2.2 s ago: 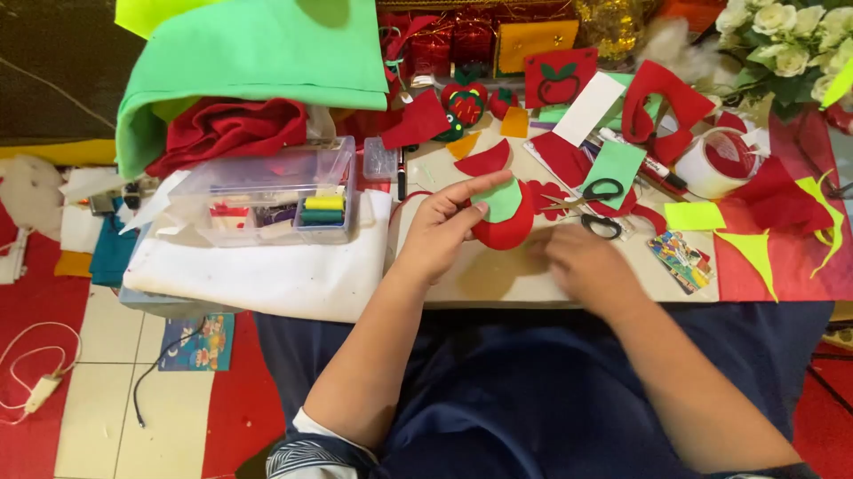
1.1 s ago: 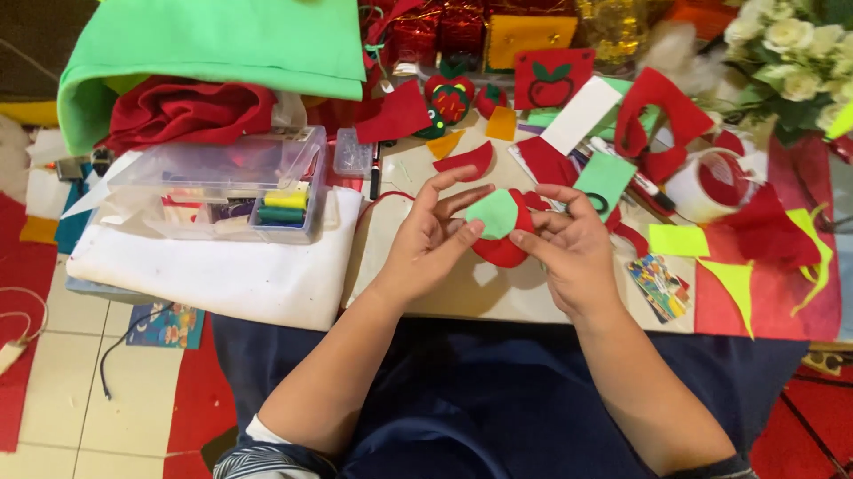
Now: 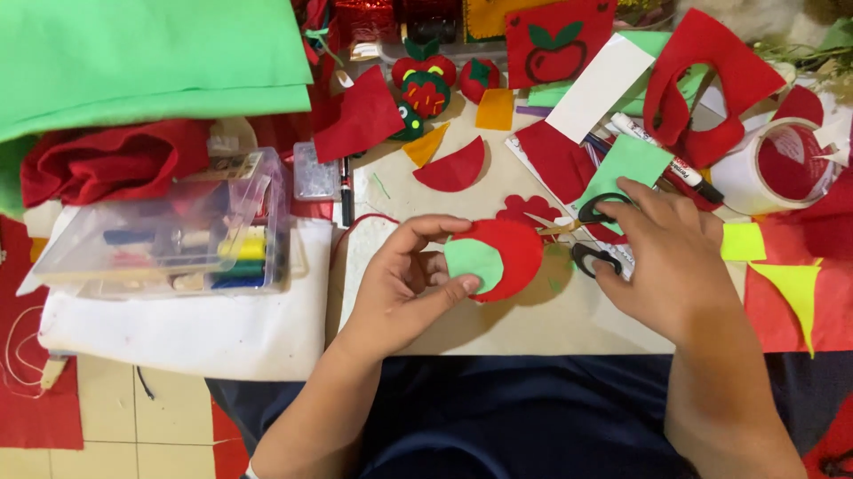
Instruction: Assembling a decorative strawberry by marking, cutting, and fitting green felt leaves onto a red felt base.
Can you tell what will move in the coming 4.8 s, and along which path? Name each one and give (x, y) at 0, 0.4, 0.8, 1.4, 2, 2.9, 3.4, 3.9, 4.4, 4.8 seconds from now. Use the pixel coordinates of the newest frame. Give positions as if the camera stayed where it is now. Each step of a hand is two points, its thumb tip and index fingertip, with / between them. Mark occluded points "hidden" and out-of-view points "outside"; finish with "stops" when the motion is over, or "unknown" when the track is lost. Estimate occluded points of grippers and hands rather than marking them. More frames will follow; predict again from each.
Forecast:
red felt strawberry with green leaf piece: (493, 259) (497, 272) (497, 303) (493, 270) (490, 260) (493, 270) (488, 266) (465, 226) (475, 234) (483, 241)
black-handled scissors: (581, 232) (622, 225) (609, 284) (571, 247) (568, 266) stops
dark blue pencil: hidden hidden hidden hidden (608, 149) (602, 163) (691, 104) (554, 228) (508, 213) (589, 243)
left hand: (476, 283)/(466, 231) (463, 307)/(429, 265) (473, 380)/(468, 311) (478, 285)/(499, 270) (492, 270)/(493, 221) (496, 288)/(487, 272) (493, 280)/(475, 225) (440, 250)/(414, 193) (440, 281)/(442, 254) (481, 288)/(483, 279)
right hand: (595, 267)/(602, 210) (628, 250)/(653, 215) (583, 324)/(616, 257) (567, 291)/(611, 251) (665, 205)/(654, 183) (622, 180)/(627, 173) (686, 145)/(695, 132) (515, 248)/(534, 205) (488, 254)/(491, 168) (550, 214)/(562, 195)

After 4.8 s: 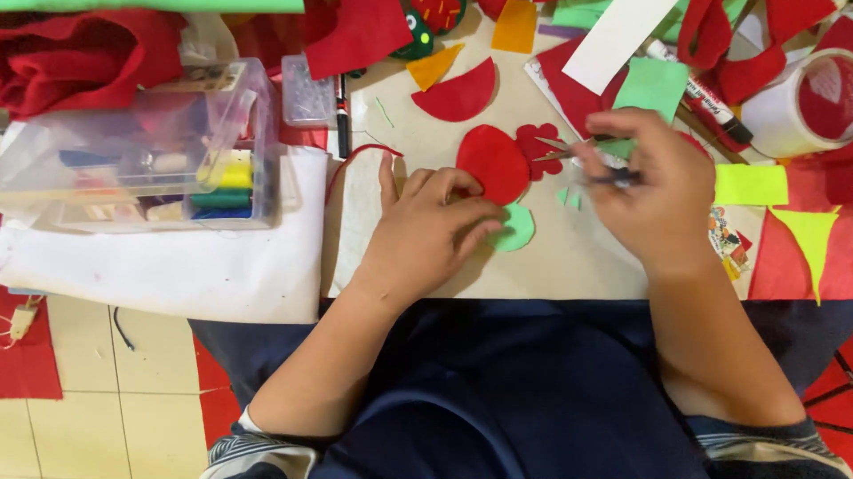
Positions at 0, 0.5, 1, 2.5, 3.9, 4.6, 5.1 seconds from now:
dark blue pencil: (618, 177) (611, 232) (604, 229) (647, 203) (579, 245) (575, 251) (570, 251)
left hand: (496, 225)/(497, 217) (485, 214)/(511, 213) (491, 209)/(507, 210) (485, 216)/(506, 224) (487, 208)/(501, 192) (494, 214)/(508, 205) (497, 210)/(511, 222)
right hand: (577, 145)/(593, 122) (539, 243)/(553, 235) (602, 210)/(592, 212) (617, 213)/(621, 198) (521, 242)/(536, 235) (517, 246)/(532, 242) (514, 244)/(527, 239)

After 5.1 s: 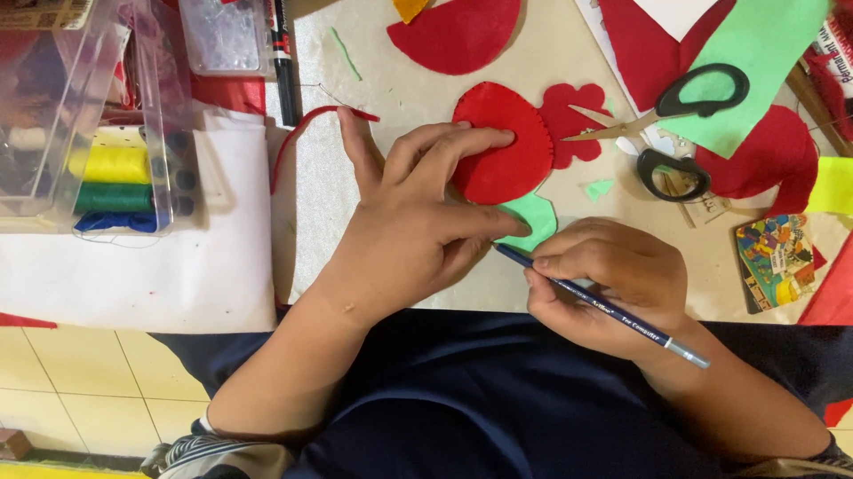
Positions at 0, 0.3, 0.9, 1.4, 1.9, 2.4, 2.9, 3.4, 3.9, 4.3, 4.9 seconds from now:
dark blue pencil: (601, 305) (606, 308) (602, 308) (606, 307) (619, 310) (629, 306) (633, 307) (647, 309) (640, 307) (621, 307) (630, 307)
left hand: (505, 218)/(523, 237) (498, 217)/(522, 238) (499, 219)/(524, 233) (504, 223)/(524, 233) (497, 223)/(521, 236) (515, 236)/(519, 239) (512, 239)/(520, 239) (520, 250)/(528, 233) (494, 246)/(528, 236) (507, 227)/(526, 233) (503, 233)/(527, 233)
right hand: (523, 271)/(542, 270) (530, 268)/(548, 274) (525, 271)/(545, 274) (530, 269)/(550, 274) (542, 269)/(565, 280) (543, 269)/(569, 277) (546, 265)/(571, 276) (553, 267)/(578, 275) (552, 268)/(580, 276) (534, 270)/(558, 278) (548, 263)/(571, 272)

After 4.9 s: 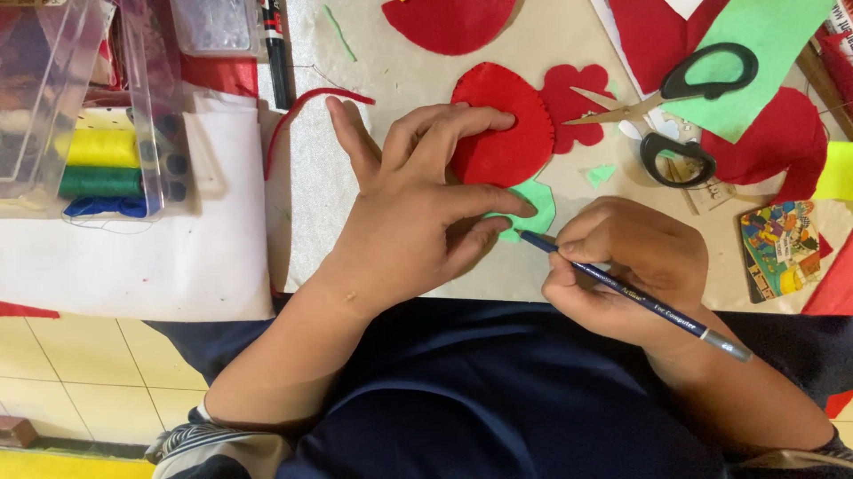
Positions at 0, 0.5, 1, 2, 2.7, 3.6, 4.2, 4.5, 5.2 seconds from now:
red felt strawberry with green leaf piece: (505, 142) (505, 142) (505, 142) (505, 142) (505, 142) (555, 209) (567, 300) (561, 289) (513, 291)
black-handled scissors: (650, 110) (650, 110) (650, 110) (650, 110) (650, 110) (674, 277) (769, 328) (770, 307) (604, 332)
dark blue pencil: (632, 294) (644, 301) (649, 300) (667, 298) (776, 133) stops
left hand: (502, 220)/(526, 219) (515, 237)/(529, 221) (512, 238)/(536, 218) (513, 239)/(541, 211) (510, 190)/(509, 93) (550, 252)/(531, 251) (585, 390)/(600, 310) (576, 335)/(565, 333) (551, 322)/(533, 305)
right hand: (548, 250)/(571, 259) (559, 249)/(584, 263) (565, 242)/(590, 265) (581, 238)/(607, 240) (701, 157)/(725, 59) (568, 318)/(690, 250) (617, 333)/(744, 294) (613, 319)/(731, 260) (573, 422)/(583, 373)

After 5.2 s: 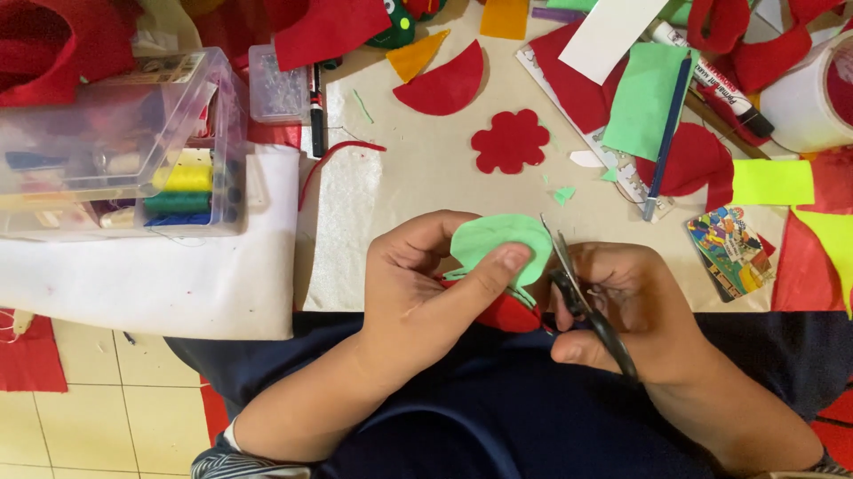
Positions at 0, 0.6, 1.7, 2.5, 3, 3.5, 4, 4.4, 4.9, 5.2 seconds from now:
red felt strawberry with green leaf piece: (498, 269) (505, 267) (495, 268) (495, 279) (501, 294) (495, 305) (489, 323) (487, 333) (485, 340) (482, 349)
black-handled scissors: (576, 290) (571, 290) (564, 292) (580, 294) (586, 318) (586, 315) (594, 330) (599, 341) (596, 344) (597, 350)
left hand: (521, 256)/(507, 248) (530, 259)/(497, 231) (521, 259)/(475, 238) (525, 271)/(473, 239) (530, 284)/(483, 247) (526, 301)/(480, 250) (517, 331)/(485, 258) (515, 347)/(491, 269) (509, 357)/(494, 273) (506, 365)/(504, 283)
right hand: (553, 348)/(564, 327) (541, 341)/(563, 323) (532, 339)/(561, 330) (550, 349)/(611, 336) (561, 366)/(601, 343) (568, 374)/(637, 337) (585, 386)/(658, 326) (601, 399)/(614, 334) (596, 403)/(656, 330) (604, 413)/(656, 344)

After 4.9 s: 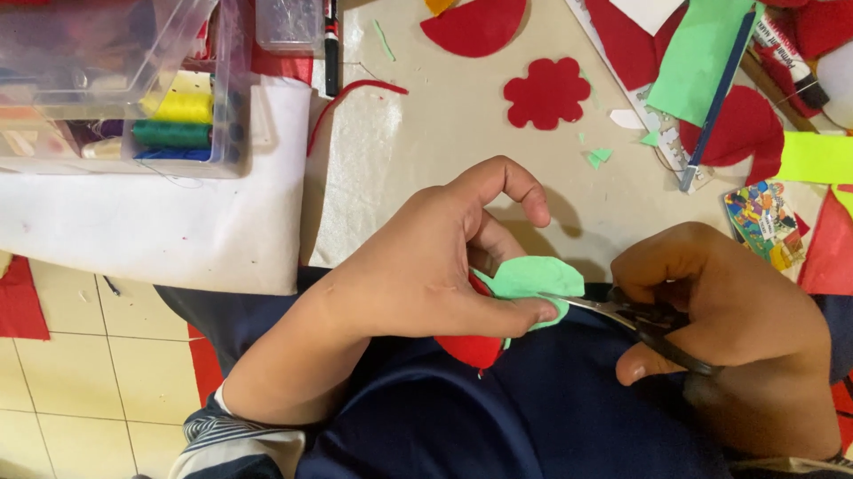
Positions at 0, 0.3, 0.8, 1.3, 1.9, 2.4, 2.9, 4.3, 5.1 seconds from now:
red felt strawberry with green leaf piece: (512, 306) (505, 316) (513, 301) (544, 268) (551, 267) (551, 266) (564, 270) (542, 310) (534, 318)
black-handled scissors: (618, 317) (617, 323) (628, 309) (632, 294) (632, 303) (626, 305) (614, 300) (633, 322) (623, 315)
left hand: (548, 323)/(537, 232) (541, 332)/(543, 245) (552, 297)/(532, 210) (560, 263)/(497, 187) (566, 260)/(485, 202) (569, 262)/(484, 206) (574, 265)/(499, 210) (562, 283)/(489, 210) (558, 300)/(495, 211)
right hand: (619, 376)/(686, 306) (623, 386)/(682, 320) (640, 369)/(679, 311) (644, 356)/(625, 307) (633, 367)/(619, 310) (607, 355)/(628, 297) (591, 350)/(614, 261) (612, 375)/(628, 330) (615, 385)/(627, 324)

